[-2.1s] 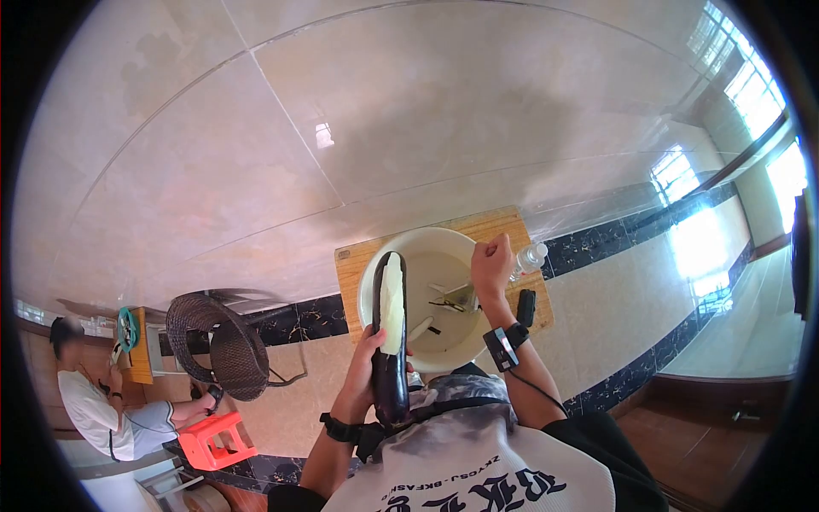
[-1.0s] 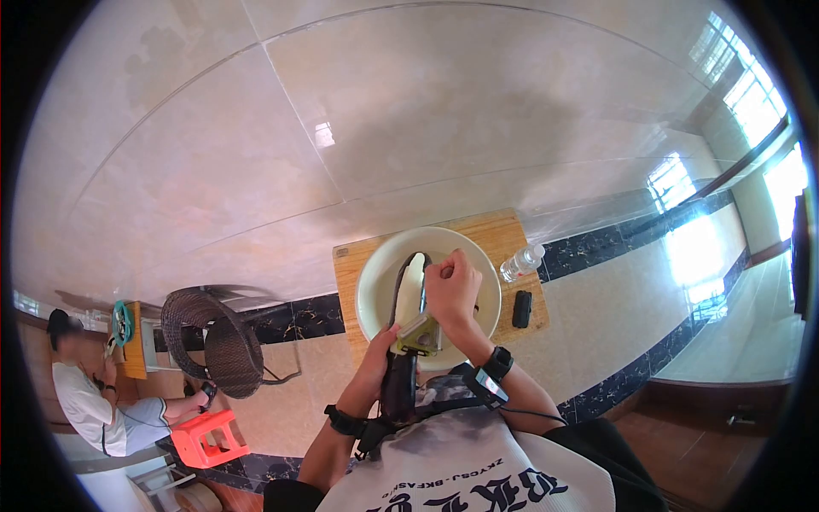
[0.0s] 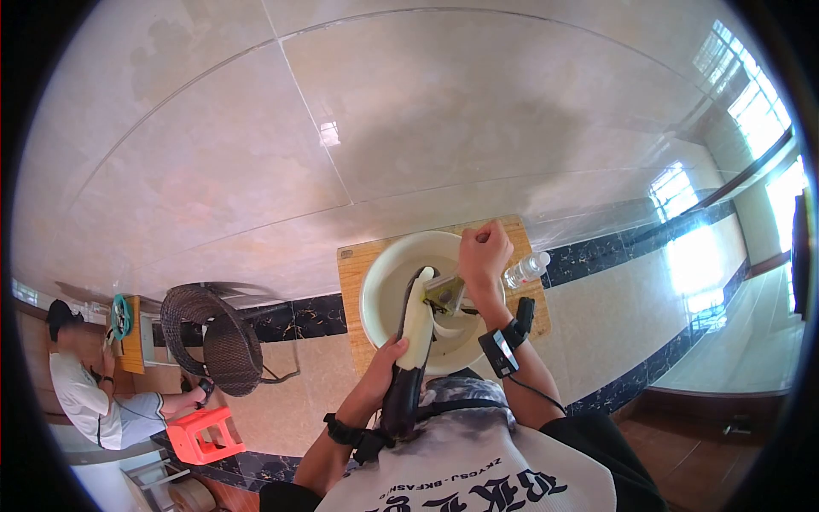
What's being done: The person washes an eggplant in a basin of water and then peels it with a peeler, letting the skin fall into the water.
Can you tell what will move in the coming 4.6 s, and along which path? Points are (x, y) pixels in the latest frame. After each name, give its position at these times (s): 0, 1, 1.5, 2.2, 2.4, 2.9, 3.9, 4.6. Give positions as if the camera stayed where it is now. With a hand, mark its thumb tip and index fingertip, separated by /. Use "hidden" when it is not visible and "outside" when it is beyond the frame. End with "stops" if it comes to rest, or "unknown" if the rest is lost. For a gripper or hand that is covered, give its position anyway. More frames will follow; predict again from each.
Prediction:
long purple eggplant: (412, 351) (419, 355) (402, 341) (411, 337) (414, 338) (410, 339) (417, 358) (418, 366)
green and metal peeler: (448, 294) (467, 285) (469, 290) (434, 337) (435, 336) (430, 333) (459, 279) (473, 286)
left hand: (404, 338)/(420, 339) (406, 350)/(425, 349) (385, 333)/(412, 339) (404, 325)/(418, 323) (407, 328)/(422, 329) (400, 329)/(416, 326) (409, 352)/(418, 340) (408, 371)/(416, 353)
right hand: (473, 231)/(478, 239) (492, 237)/(496, 243) (496, 241)/(502, 248) (449, 268)/(458, 275) (452, 267)/(460, 275) (451, 261)/(459, 267) (489, 221)/(494, 230) (494, 235)/(500, 243)

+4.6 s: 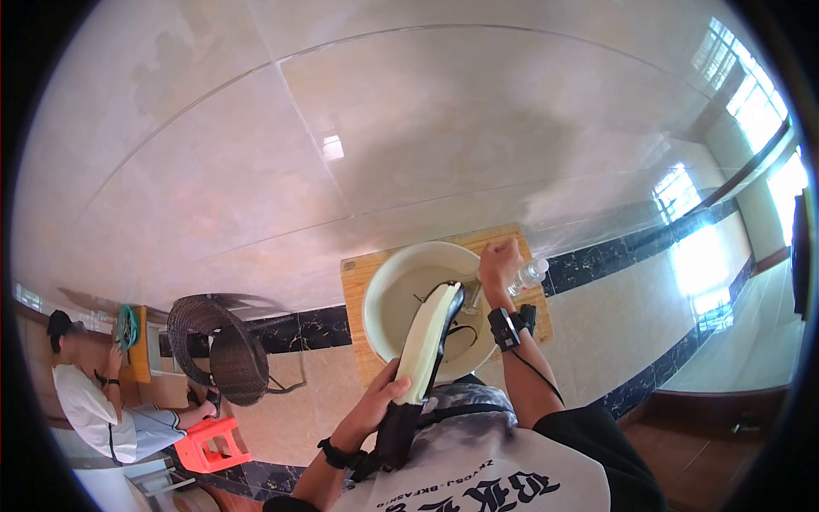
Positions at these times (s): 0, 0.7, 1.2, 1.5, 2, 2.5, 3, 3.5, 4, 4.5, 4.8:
long purple eggplant: (417, 371) (408, 346) (411, 346) (403, 350) (411, 347) (413, 348) (415, 347) (416, 346) (413, 345) (417, 352) (416, 357)
green and metal peeler: (472, 293) (468, 349) (466, 348) (474, 348) (469, 333) (444, 344) (433, 346) (433, 344) (432, 330) (449, 291) (459, 280)
dark strip of eggplant peel: (442, 343) (424, 309) (441, 281) (455, 284) hidden hidden hidden hidden hidden hidden hidden
left hand: (407, 376)/(415, 358) (406, 345)/(404, 332) (407, 346)/(410, 334) (402, 351)/(412, 342) (405, 347)/(419, 339) (406, 336)/(417, 330) (406, 333)/(419, 327) (405, 332)/(417, 323) (399, 330)/(418, 329) (407, 335)/(424, 340) (408, 343)/(418, 337)
right hand: (491, 243)/(497, 251) (422, 297)/(426, 308) (439, 296)/(443, 302) (455, 299)/(458, 303) (472, 256)/(468, 277) (440, 273)/(442, 276) (446, 280)/(448, 282) (451, 276)/(455, 280) (457, 261)/(462, 267) (480, 233)/(484, 236) (496, 222)/(500, 224)

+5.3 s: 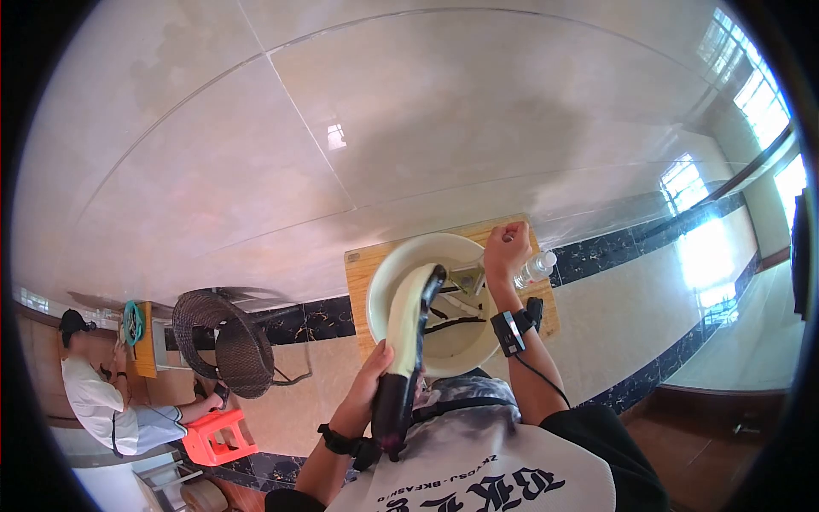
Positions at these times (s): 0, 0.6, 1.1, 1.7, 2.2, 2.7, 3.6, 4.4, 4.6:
long purple eggplant: (404, 356) (405, 336) (412, 345) (415, 365) (406, 367) (403, 364) (413, 336) (413, 341) (412, 350)
green and metal peeler: (470, 279) (432, 341) (431, 352) (450, 292) (458, 270) (472, 283) (438, 349) (441, 319) (449, 296)
left hand: (387, 347)/(411, 345) (390, 325)/(418, 328) (400, 332)/(424, 333) (400, 342)/(426, 355) (398, 357)/(416, 351) (388, 356)/(415, 360) (397, 326)/(421, 322) (399, 326)/(427, 340) (401, 332)/(427, 345)
right hand: (504, 227)/(507, 230) (453, 267)/(456, 271) (452, 275)/(459, 279) (487, 224)/(491, 228) (498, 215)/(501, 218) (510, 231)/(513, 234) (456, 275)/(458, 279) (470, 247)/(476, 251) (482, 227)/(487, 231)

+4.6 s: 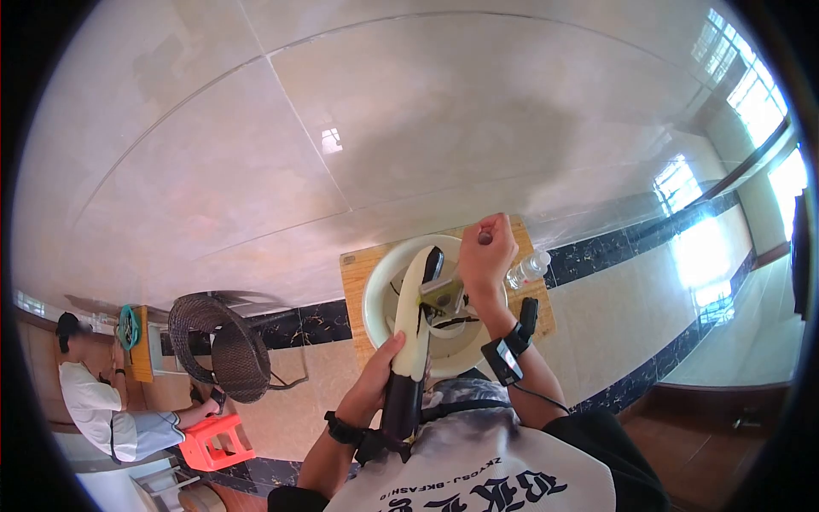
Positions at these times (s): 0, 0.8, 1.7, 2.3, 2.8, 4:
long purple eggplant: (409, 348) (399, 364) (410, 357) (407, 376) (398, 361) (402, 344)
green and metal peeler: (445, 294) (457, 277) (442, 316) (472, 286) (463, 289) (459, 311)
left hand: (399, 330)/(424, 343) (389, 352)/(408, 351) (401, 341)/(416, 348) (399, 370)/(409, 359) (398, 360)/(397, 341) (402, 345)/(400, 327)
right hand: (477, 226)/(481, 229) (493, 224)/(497, 229) (474, 252)/(479, 255) (509, 234)/(512, 237) (501, 233)/(502, 235) (487, 258)/(488, 260)

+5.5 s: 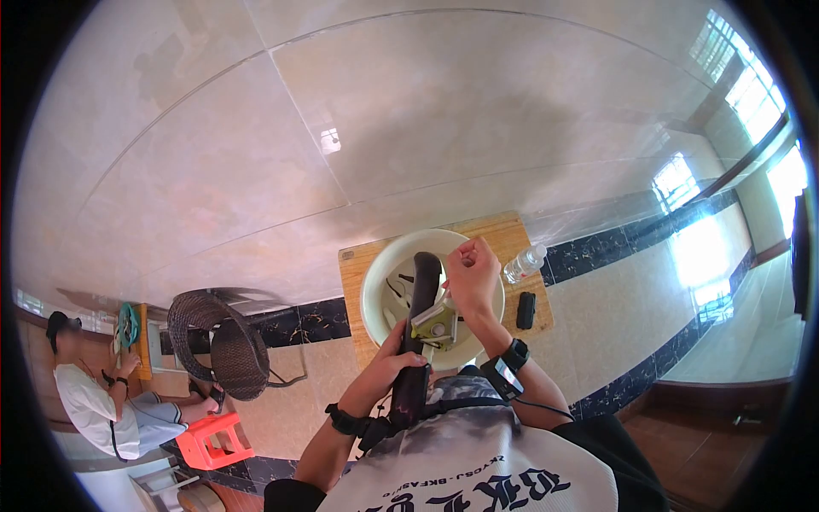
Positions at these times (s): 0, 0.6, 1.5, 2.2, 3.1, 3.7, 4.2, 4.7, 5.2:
green and metal peeler: (436, 323) (455, 293) (441, 313) (442, 309) (448, 322) (431, 336) (431, 336) (433, 332) (435, 328)
left hand: (421, 361)/(418, 321) (419, 374)/(412, 327) (423, 363)/(410, 324) (429, 369)/(417, 327) (428, 369)/(416, 331) (432, 374)/(417, 326) (431, 376)/(419, 329) stops
right hand: (454, 253)/(458, 258) (480, 230)/(482, 235) (459, 249)/(462, 252) (463, 241)/(467, 245) (467, 256)/(468, 259) (449, 261)/(454, 267) (452, 260)/(457, 265) (454, 256)/(458, 261) (458, 253)/(462, 257)

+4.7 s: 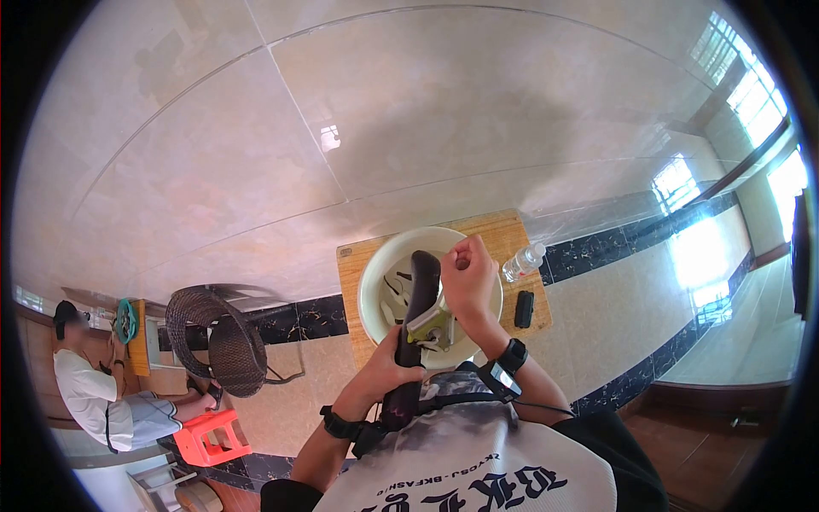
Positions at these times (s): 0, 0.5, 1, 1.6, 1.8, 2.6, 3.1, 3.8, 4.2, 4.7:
green and metal peeler: (431, 326) (433, 322) (448, 299) (444, 323) (431, 327) (452, 299) (442, 317) (438, 319) (438, 314) (443, 296)
left hand: (429, 374)/(413, 324) (429, 375)/(416, 328) (429, 381)/(420, 336) (407, 336)/(413, 323) (403, 325)/(417, 316) stops
right hand: (452, 251)/(456, 255) (457, 248)/(461, 252) (478, 234)/(482, 237) (458, 255)/(460, 257) (444, 260)/(446, 264) (483, 235)/(487, 239) (470, 246)/(474, 250) (464, 247)/(469, 251) (466, 242)/(471, 245) (475, 231)/(480, 235)

